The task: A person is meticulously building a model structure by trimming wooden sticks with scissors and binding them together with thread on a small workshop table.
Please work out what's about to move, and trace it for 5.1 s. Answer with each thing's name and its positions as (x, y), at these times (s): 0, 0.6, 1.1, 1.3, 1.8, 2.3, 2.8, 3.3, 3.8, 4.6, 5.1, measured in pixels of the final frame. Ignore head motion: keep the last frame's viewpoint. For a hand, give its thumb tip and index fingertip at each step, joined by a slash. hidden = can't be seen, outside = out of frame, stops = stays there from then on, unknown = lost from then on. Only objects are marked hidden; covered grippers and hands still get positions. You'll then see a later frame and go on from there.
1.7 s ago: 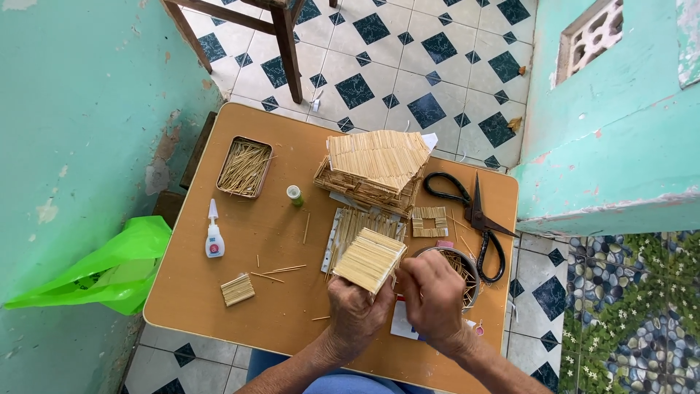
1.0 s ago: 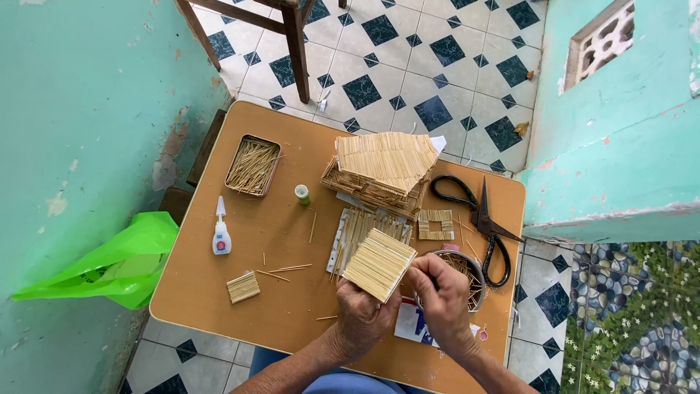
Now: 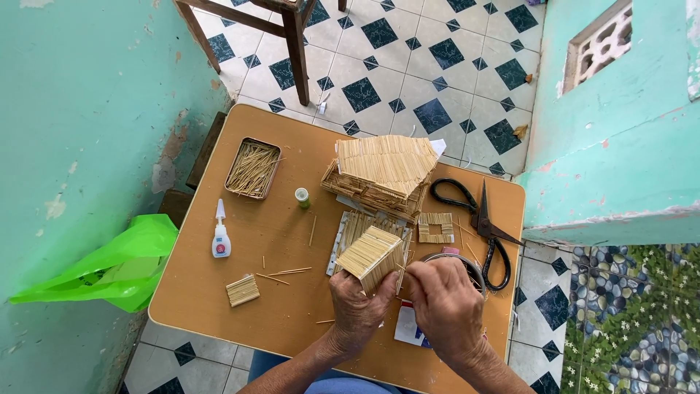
small toothpick house model: (370, 259) (360, 257) (358, 261) (363, 261) (362, 258) (361, 257) (373, 251) (383, 227) (377, 222) (375, 227) (373, 230)
single thin toothpick: (401, 268) (390, 270) (389, 271) (390, 273) (394, 267) (391, 267) hidden hidden hidden (405, 239) (401, 242)
left hand: (397, 268)/(387, 260) (385, 266)/(375, 255) (383, 269)/(376, 259) (389, 273)/(378, 260) (390, 270)/(383, 258) (389, 270)/(382, 255) (396, 266)/(384, 247) (407, 244)/(400, 222) (395, 238)/(395, 220) (400, 241)/(394, 227) (398, 242)/(393, 232)
right hand: (406, 270)/(414, 269) (393, 272)/(399, 273) (392, 277)/(392, 277) (404, 277)/(396, 271) (397, 272)/(399, 270) (395, 271)/(399, 269) (415, 263)/(409, 253) (421, 243)/(420, 240) (409, 236)/(414, 227) (410, 241)/(413, 238) (407, 244)/(409, 242)

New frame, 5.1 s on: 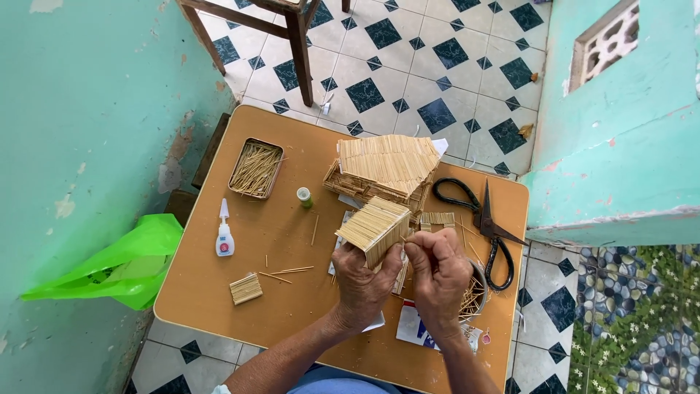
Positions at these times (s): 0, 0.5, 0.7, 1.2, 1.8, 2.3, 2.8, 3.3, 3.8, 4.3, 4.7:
left hand: (399, 241)/(394, 231) (395, 246)/(389, 232) (396, 243)/(393, 227) (397, 240)/(392, 226) (399, 252)/(397, 238) (398, 248)/(393, 234) (399, 244)/(389, 226) (400, 250)/(392, 234) (400, 248)/(389, 250) (407, 252)/(406, 244) (407, 251)/(403, 236)
right hand: (408, 244)/(411, 241) (409, 244)/(412, 246) (408, 241)/(414, 245) (407, 243)/(411, 241) (419, 245)/(420, 245) (412, 246)/(410, 243) (406, 257)/(412, 249) (407, 259)/(412, 261) (400, 260)/(408, 257) (410, 253)/(417, 248) (409, 256)/(413, 252)

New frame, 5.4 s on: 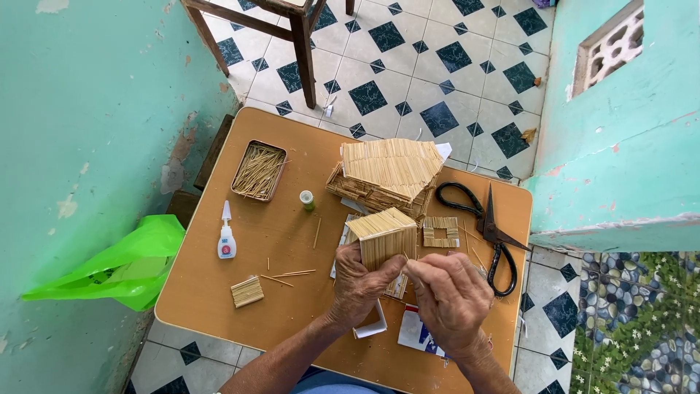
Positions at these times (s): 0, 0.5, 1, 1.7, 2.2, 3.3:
left hand: (406, 256)/(401, 242) (407, 259)/(402, 241) (406, 254)/(400, 238) (406, 257)/(401, 239) (399, 255)/(393, 239) (399, 251)/(388, 234)

